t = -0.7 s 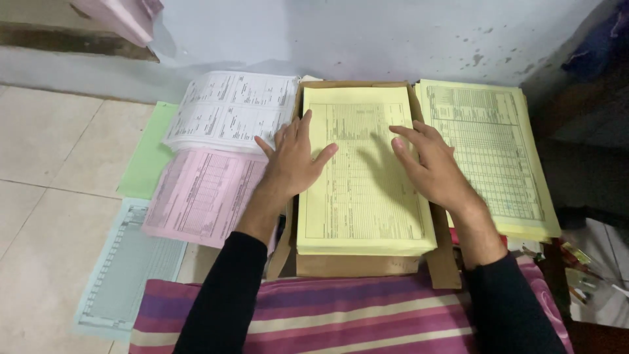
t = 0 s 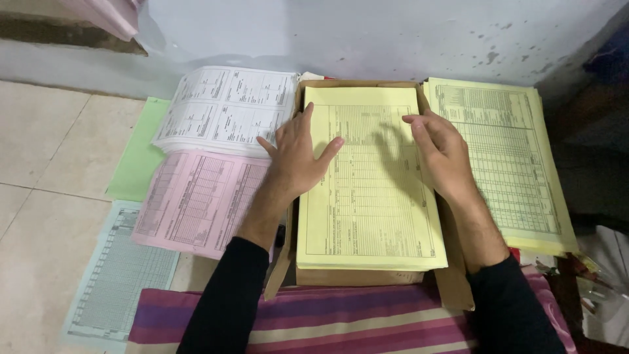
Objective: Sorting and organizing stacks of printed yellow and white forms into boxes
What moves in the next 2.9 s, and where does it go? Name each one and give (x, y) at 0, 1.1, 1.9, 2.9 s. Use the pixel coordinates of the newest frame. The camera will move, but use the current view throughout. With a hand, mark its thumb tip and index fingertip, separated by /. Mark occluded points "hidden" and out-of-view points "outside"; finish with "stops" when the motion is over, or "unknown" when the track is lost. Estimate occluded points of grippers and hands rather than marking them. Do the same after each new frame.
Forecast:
left hand: (339, 137)/(310, 105) (367, 254)/(360, 233) (365, 264)/(365, 235) (368, 260)/(368, 231)
right hand: (417, 121)/(404, 115) (379, 225)/(378, 204) (335, 132)/(340, 110) (372, 229)/(371, 206)

